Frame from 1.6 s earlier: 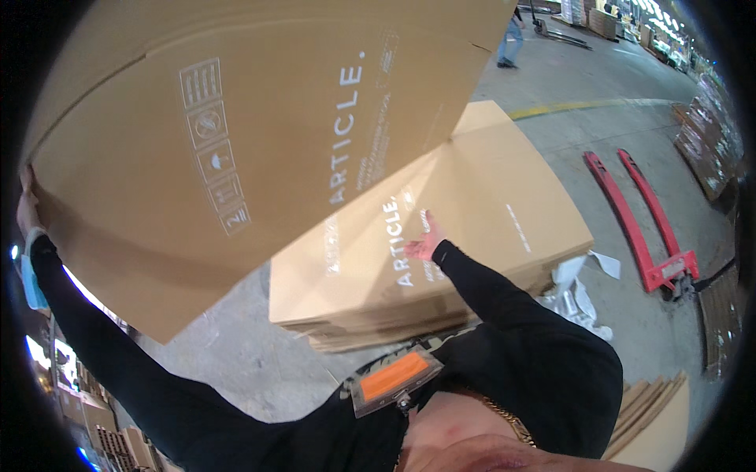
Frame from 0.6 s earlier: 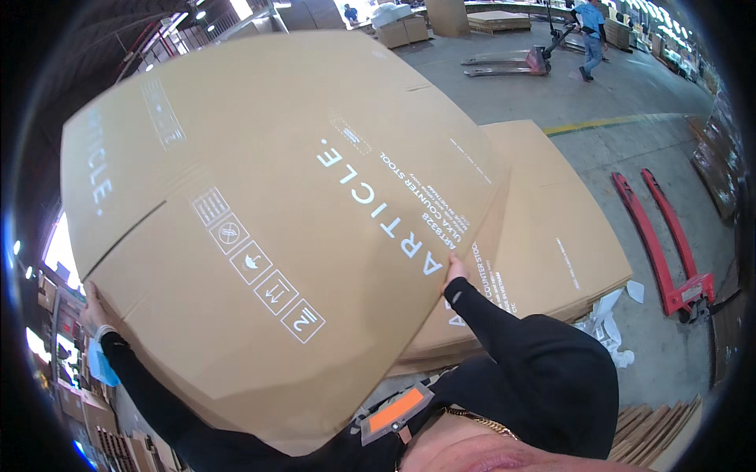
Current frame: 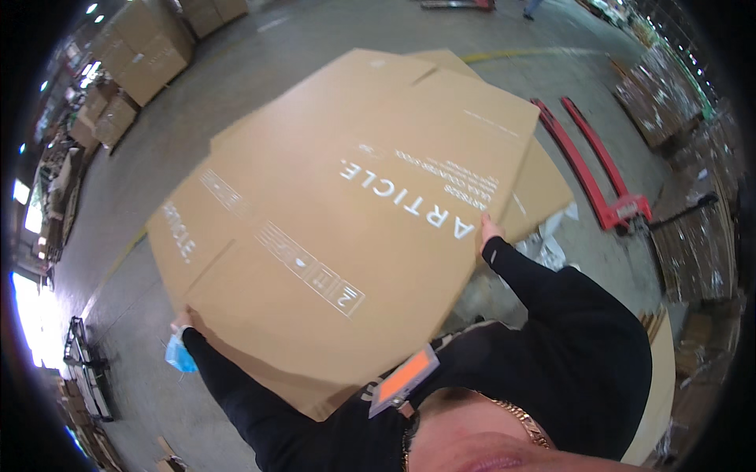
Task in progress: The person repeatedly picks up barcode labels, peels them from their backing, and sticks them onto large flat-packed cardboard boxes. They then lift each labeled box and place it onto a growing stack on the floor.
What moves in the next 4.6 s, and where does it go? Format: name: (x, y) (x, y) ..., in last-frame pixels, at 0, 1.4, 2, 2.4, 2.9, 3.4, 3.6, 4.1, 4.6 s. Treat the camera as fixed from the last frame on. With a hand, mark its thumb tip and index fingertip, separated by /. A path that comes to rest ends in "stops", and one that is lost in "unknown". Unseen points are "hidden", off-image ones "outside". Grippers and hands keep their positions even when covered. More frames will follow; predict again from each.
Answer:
flat cardboard box printed ARTICLE: (343, 201) (391, 188) stops
white barcode label: hidden hidden hidden hidden (544, 256) (539, 274) (562, 314) (560, 291) (495, 296)
left hand: (185, 299)/(181, 315) (521, 277)/(520, 270) (536, 254)/(528, 252) (534, 257)/(530, 261) (540, 258)/(536, 262) (538, 260)/(532, 263) (539, 262)/(532, 262) (563, 299)/(566, 286) (478, 291)/(472, 289)
right hand: (486, 208)/(484, 216) (535, 310)/(530, 315) (545, 269)/(544, 271) (541, 262)/(540, 264) (542, 263)/(541, 263) (545, 281)/(544, 282) (562, 320)/(561, 326) (561, 296)/(567, 291) (504, 282)/(511, 267)

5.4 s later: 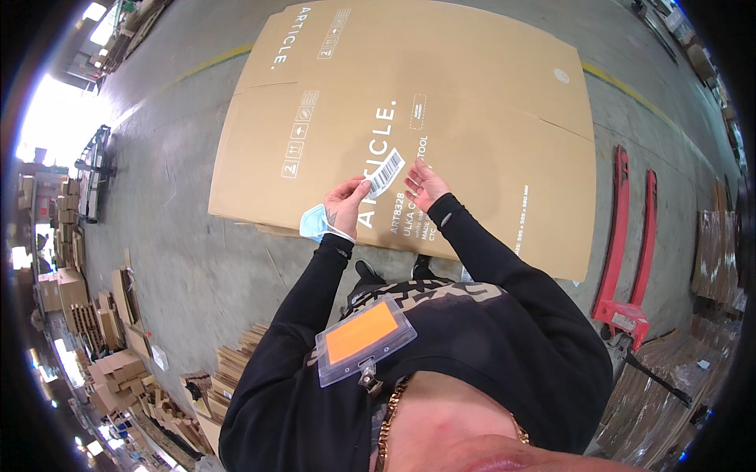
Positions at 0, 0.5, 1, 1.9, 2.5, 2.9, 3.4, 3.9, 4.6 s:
flat cardboard box printed ARTICLE: (402, 124) (402, 124) (402, 124) (402, 124) (402, 124) (402, 124) (402, 124) (402, 124) (405, 148)
white barcode label: (385, 172) (387, 152) (419, 111) (416, 106) (416, 105) (414, 107) (418, 107) (418, 107) (408, 143)
left hand: (367, 184)/(366, 180) (367, 175)/(366, 174) (411, 142)/(418, 139) (409, 132)/(416, 132) (408, 134)/(415, 133) (408, 134)/(414, 131) (402, 174)/(416, 170) (365, 248)/(370, 254) (331, 218)/(340, 217)
right hand: (416, 159)/(412, 167) (410, 149)/(409, 152) (431, 101)/(436, 104) (426, 98)/(431, 99) (428, 95)/(439, 91) (411, 113)/(412, 93) (408, 126)/(410, 99) (466, 277)/(464, 287) (537, 274)/(521, 257)

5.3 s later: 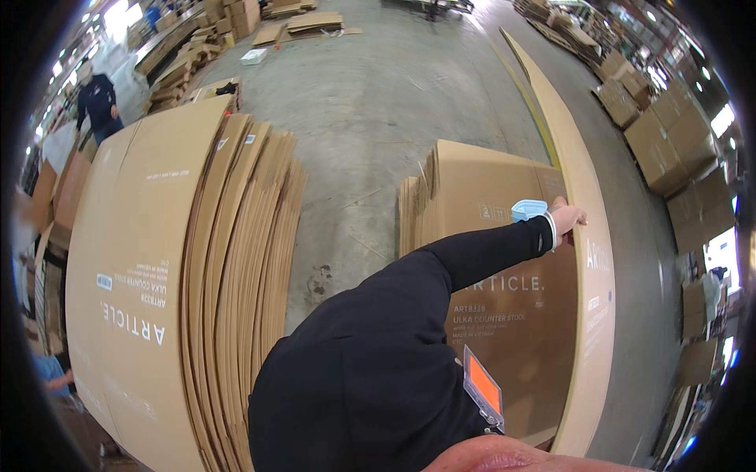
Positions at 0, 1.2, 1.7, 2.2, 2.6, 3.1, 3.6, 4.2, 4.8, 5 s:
flat cardboard box printed ARTICLE: (585, 236) (108, 305) outside outside outside outside outside outside outside hidden
white label backing sheet: hidden hidden hidden (439, 447) (439, 447) (439, 447) (439, 447) (453, 452) (453, 458) (451, 460)
left hand: (585, 216)/(577, 203) (192, 385)/(191, 374) (226, 323)/(241, 327) (465, 267)/(458, 277) (531, 343)/(527, 345) (482, 410)/(476, 406) (426, 442)/(432, 433) (443, 453)/(443, 452) (451, 455)/(450, 454) (458, 459)/(457, 458)
right hand: (555, 458)/(560, 444) (218, 189)/(219, 184) (302, 208)/(305, 203) (508, 456)/(505, 454) (417, 417)/(411, 418) (393, 406)/(390, 405) (395, 426)/(394, 424) outside/(447, 469) outside outside

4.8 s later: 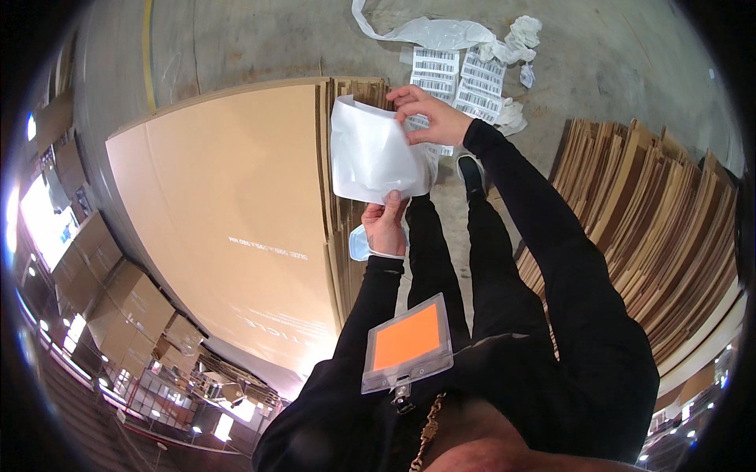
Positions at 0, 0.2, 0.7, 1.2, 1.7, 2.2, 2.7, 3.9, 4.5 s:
white label backing sheet: (378, 151) (381, 149) (377, 149) (394, 166) (377, 152) (375, 151) (370, 148) (381, 137) (373, 135)
left hand: (391, 194)/(391, 187) (375, 185)/(374, 179) (359, 203)/(329, 193) (382, 166)/(375, 143) (353, 102)/(360, 86) (338, 106)/(343, 98) (338, 109)/(343, 99) (364, 179)/(369, 181) (356, 180)/(369, 178)
right hand: (403, 138)/(401, 124) (406, 118)/(416, 115) (398, 114)/(408, 109) (380, 139)/(386, 130) (378, 122)/(387, 109) (368, 116)/(381, 103) (360, 113)/(373, 101) (400, 127)/(403, 122) (370, 180)/(378, 175)

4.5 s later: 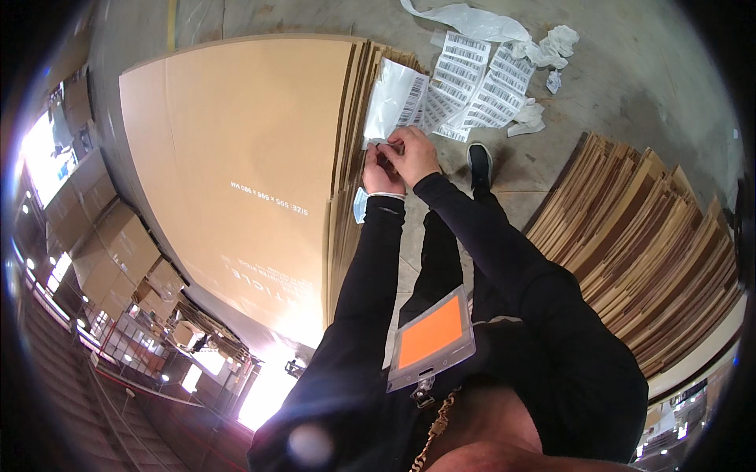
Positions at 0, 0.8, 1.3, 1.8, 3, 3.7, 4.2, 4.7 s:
white barcode label: (410, 103) (569, 138) (421, 236) (323, 336) (242, 343) (226, 267) (231, 247) (231, 245)
left hand: (368, 144)/(382, 144) (372, 176)/(384, 173) (407, 311)/(385, 301) (326, 363)/(319, 359) (257, 359)/(257, 355) (245, 284)/(243, 274) (242, 264)/(244, 254) (242, 262)/(245, 252)
right hand: (384, 145)/(393, 141) (555, 155)/(563, 161) (432, 244)/(433, 215) (328, 339)/(316, 321) (230, 316)/(237, 312) (212, 249)/(214, 242) (220, 228)/(220, 222) (221, 225)/(220, 219)

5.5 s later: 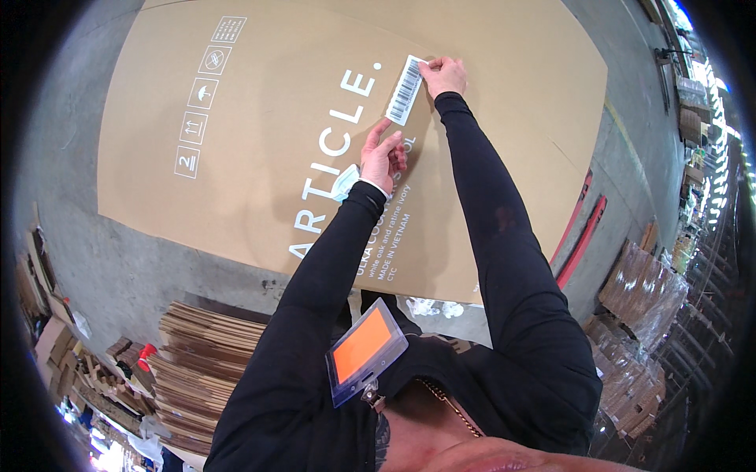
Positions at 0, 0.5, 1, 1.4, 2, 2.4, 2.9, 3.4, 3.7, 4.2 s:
flat cardboard box printed ARTICLE: (346, 118) (346, 118) (346, 118) (346, 118) (360, 104) (378, 134) (284, 138) (215, 132) (217, 182) (287, 202)
white barcode label: (405, 90) (404, 90) (405, 90) (412, 88) (400, 79) (419, 85) (391, 98) (349, 107) (326, 108) (372, 96)
left hand: (398, 135)/(392, 121) (395, 134)/(390, 120) (390, 133)/(389, 121) (368, 240)/(374, 247) (252, 222)/(256, 225) (251, 223)/(246, 229) (266, 282)/(278, 280) (82, 285)/(100, 281) (124, 291)/(142, 292) (249, 326)/(260, 333)
right hand: (417, 64)/(430, 67) (410, 74)/(430, 53) (385, 115)/(396, 73) (368, 242)/(356, 216) (412, 299)/(406, 299) (421, 317)/(414, 317) (367, 283)/(355, 272) (368, 284)/(357, 277) (412, 278)/(403, 269) (361, 338)/(355, 336)

